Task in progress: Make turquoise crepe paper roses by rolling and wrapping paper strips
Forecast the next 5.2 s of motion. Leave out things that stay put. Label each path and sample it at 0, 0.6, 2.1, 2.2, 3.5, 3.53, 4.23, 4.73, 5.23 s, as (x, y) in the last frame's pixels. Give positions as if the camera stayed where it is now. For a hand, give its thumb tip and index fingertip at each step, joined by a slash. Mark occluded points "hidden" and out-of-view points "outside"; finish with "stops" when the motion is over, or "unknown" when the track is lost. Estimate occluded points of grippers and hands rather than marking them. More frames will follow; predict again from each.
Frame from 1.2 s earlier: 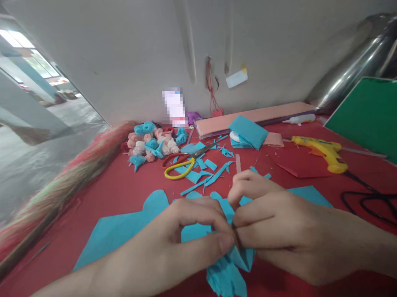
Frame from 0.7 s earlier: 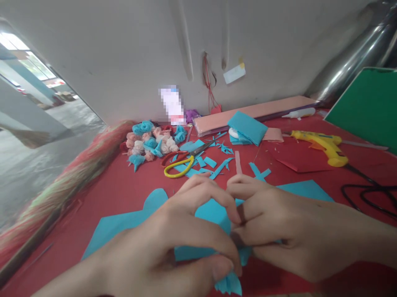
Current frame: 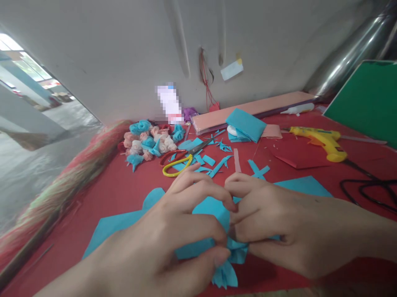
turquoise crepe paper rose on a thin stick: (227, 261) (225, 249) (215, 197) (216, 196) (205, 223) (205, 223) (202, 225) (207, 219) (205, 208)
left hand: (214, 245)/(229, 257) (232, 240)/(234, 253) (221, 215)/(211, 159) (227, 223)/(215, 160) (212, 230)/(224, 194) (212, 231)/(225, 195) (206, 234)/(239, 215) (209, 230)/(243, 210) (220, 217)/(223, 168)
right hand: (244, 237)/(259, 260) (243, 231)/(246, 255) (215, 207)/(226, 231) (216, 208)/(227, 234) (229, 216)/(222, 232) (228, 217)/(224, 233) (239, 230)/(217, 226) (235, 218)/(228, 233) (234, 203)/(234, 225)

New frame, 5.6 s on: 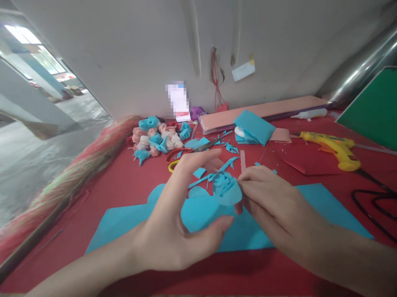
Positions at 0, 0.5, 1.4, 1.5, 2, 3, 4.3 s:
turquoise crepe paper rose on a thin stick: (227, 189) (224, 205) (232, 212) (232, 212) (231, 213) (225, 211) (219, 219)
right hand: (248, 192)/(245, 219) (239, 212)/(239, 248) (237, 220)/(239, 255) (240, 222)/(243, 257) (240, 228)/(232, 251) (245, 216)/(240, 252) (237, 228)/(221, 218)

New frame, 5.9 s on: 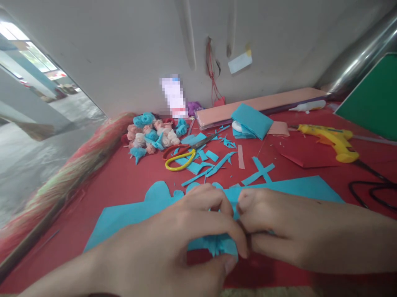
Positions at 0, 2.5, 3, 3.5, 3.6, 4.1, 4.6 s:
turquoise crepe paper rose on a thin stick: (222, 244) (216, 217) (211, 210) (215, 217) (217, 210) (222, 194) (224, 189)

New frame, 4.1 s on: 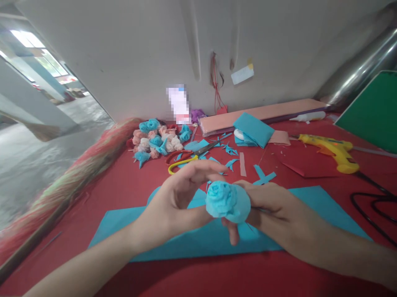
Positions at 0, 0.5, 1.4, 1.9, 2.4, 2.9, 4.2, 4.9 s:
turquoise crepe paper rose on a thin stick: (226, 201) (228, 197) (224, 193) (245, 196) (250, 221) (240, 230) (244, 189) (241, 193)
left hand: (226, 210)/(230, 174) (233, 207)/(233, 171) (230, 199)/(209, 184) (235, 212)/(220, 175) (234, 232)/(233, 180) (244, 268)/(245, 184) (212, 192)/(227, 166) (217, 197)/(225, 164)
right hand: (228, 208)/(238, 244) (224, 206)/(228, 245) (228, 203)/(222, 212) (246, 197)/(228, 206) (228, 208)/(212, 200) (238, 216)/(217, 206) (241, 191)/(230, 201) (240, 196)/(226, 199)

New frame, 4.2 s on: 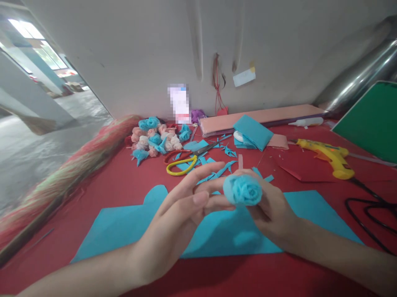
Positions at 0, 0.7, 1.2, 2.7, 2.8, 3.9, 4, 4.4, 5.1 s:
turquoise crepe paper rose on a thin stick: (243, 191) (240, 194) (236, 203) (223, 174) (221, 177) (223, 200) (222, 192) (219, 200) (228, 204)
left hand: (212, 192)/(228, 167) (216, 198)/(226, 166) (233, 213)/(230, 168) (223, 190)/(229, 208) (223, 190)/(229, 215) (227, 207)/(227, 214) (226, 208)/(229, 218) (230, 213)/(222, 220) (221, 199)/(227, 184)
right hand: (240, 192)/(228, 202) (239, 198)/(224, 200) (237, 199)/(222, 197) (226, 193)/(225, 214) (225, 196)/(225, 217) (230, 203)/(225, 225) (226, 201)/(227, 229) (219, 212)/(217, 235) (235, 202)/(221, 210)

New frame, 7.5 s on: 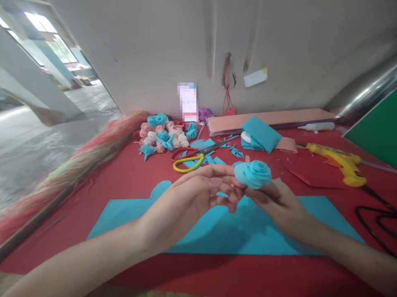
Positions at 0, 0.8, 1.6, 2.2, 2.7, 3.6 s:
turquoise crepe paper rose on a thin stick: (252, 175) (255, 223) (251, 231) (250, 224) (261, 180) (275, 141)
left hand: (225, 179)/(243, 178) (262, 247)/(252, 213) (260, 259)/(251, 235) (260, 247)/(248, 230) (227, 174)/(254, 185) (239, 202)/(235, 222)
right hand: (244, 191)/(233, 211) (248, 211)/(233, 211) (243, 207)/(233, 207) (251, 205)/(232, 202) (252, 184)/(241, 195) (262, 153)/(254, 162)

